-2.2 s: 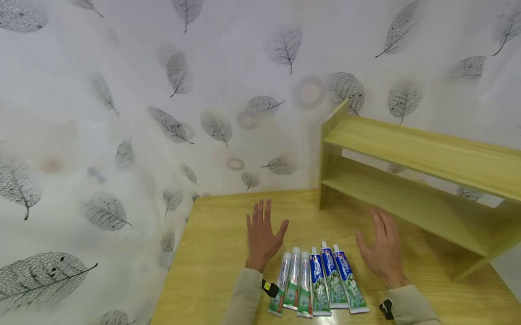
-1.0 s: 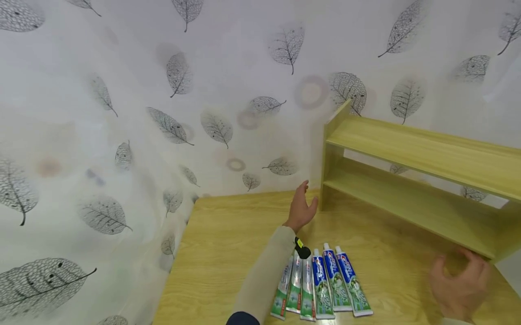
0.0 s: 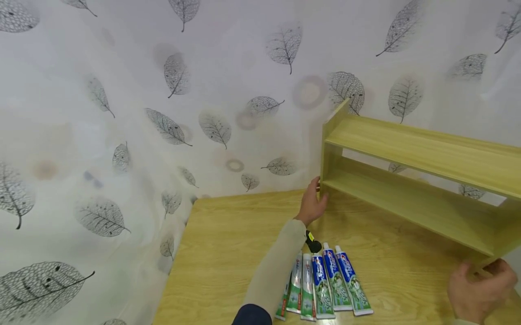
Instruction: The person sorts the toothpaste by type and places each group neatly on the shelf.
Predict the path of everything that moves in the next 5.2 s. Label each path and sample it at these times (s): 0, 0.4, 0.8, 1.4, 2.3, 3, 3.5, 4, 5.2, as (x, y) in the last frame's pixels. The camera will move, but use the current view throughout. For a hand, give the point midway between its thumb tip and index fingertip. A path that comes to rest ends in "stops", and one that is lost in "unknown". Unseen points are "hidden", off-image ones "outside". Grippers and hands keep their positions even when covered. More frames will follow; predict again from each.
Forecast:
wooden two-tier shelf: (417, 179) (417, 179) (417, 178) (416, 179) (413, 181) (404, 181) (390, 180) (375, 176) (342, 174)
left hand: (324, 185) (326, 183) (324, 181) (325, 183) (323, 187) (312, 193) (300, 199) (290, 205) (269, 215)
right hand: (488, 262) (491, 262) (490, 263) (491, 265) (491, 264) (477, 256) (457, 246) (443, 236) (407, 217)

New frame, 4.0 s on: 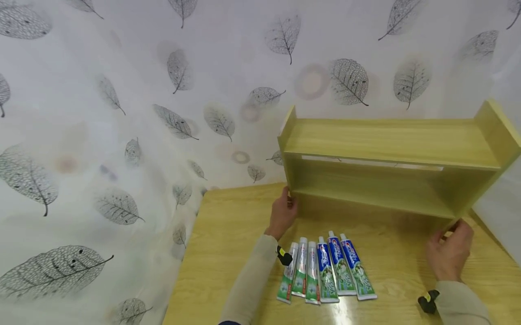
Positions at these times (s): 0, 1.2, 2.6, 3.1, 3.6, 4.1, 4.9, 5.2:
wooden two-tier shelf: (379, 165) (346, 163) (331, 166) (330, 166) (330, 166) (327, 168) stops
left hand: (295, 195) (273, 206) (262, 214) stops
right hand: (449, 225) (412, 206) (399, 203) (398, 204) (398, 204) (394, 205) stops

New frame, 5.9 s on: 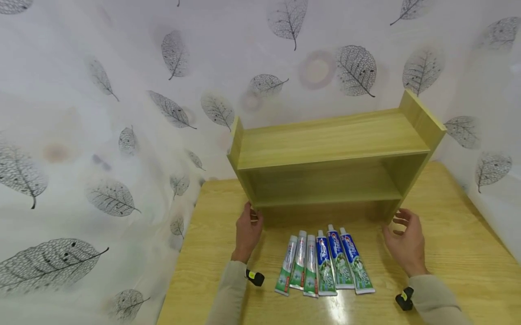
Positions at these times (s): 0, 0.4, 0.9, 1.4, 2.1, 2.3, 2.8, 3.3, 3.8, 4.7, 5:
blue and green toothpaste tube: (355, 262) (355, 262) (355, 262) (355, 262) (354, 261) (354, 261) (353, 261) (358, 259) (363, 254) (381, 236) (386, 232)
right hand: (392, 219) (378, 230) (361, 247) (353, 261) (352, 269) (353, 269) (355, 269) (360, 268) (367, 262) (386, 248) (393, 247)

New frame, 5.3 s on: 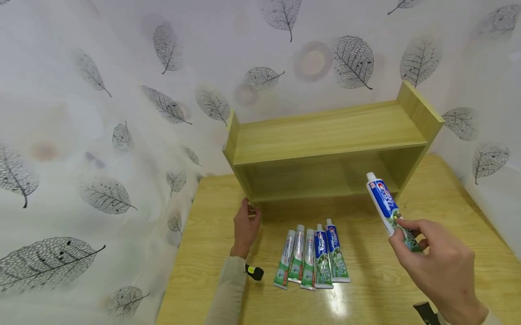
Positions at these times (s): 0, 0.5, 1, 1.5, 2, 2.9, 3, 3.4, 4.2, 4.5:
blue and green toothpaste tube: (392, 214) (404, 195) (402, 166) (388, 142) (385, 126) (382, 118) stops
right hand: (400, 230) (417, 215) (413, 178) (397, 150) (389, 125) (388, 117) (386, 117) (387, 119) (387, 135) (368, 177)

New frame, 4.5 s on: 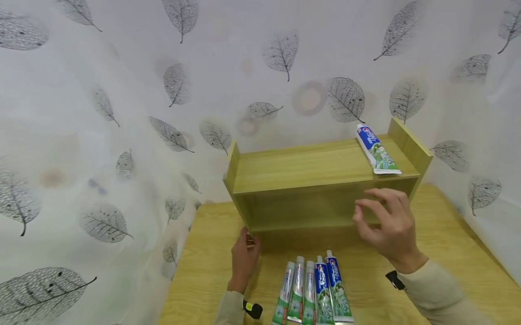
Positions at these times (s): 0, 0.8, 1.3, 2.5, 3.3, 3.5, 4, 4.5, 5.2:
blue and green toothpaste tube: (338, 287) (338, 287) (338, 287) (336, 284) (339, 285) (342, 286) (350, 278) (360, 260) (364, 241)
right hand: (362, 205) (323, 263) (321, 285) (333, 298) (341, 298) (345, 300) (353, 294) (365, 278) (372, 260)

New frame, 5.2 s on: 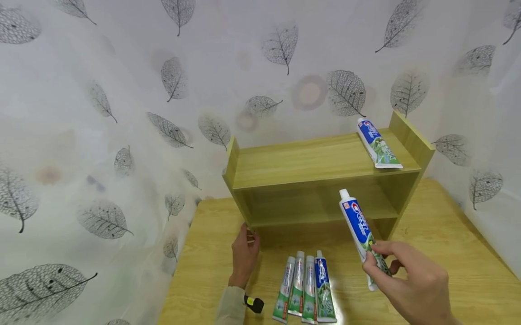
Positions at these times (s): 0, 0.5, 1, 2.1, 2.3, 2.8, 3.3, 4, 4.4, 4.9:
blue and green toothpaste tube: (365, 237) (371, 223) (364, 189) (339, 152) stops
right hand: (372, 255) (381, 242) (374, 206) (342, 159) (339, 157) (335, 156) (338, 152) (349, 206) (328, 240) (322, 256)

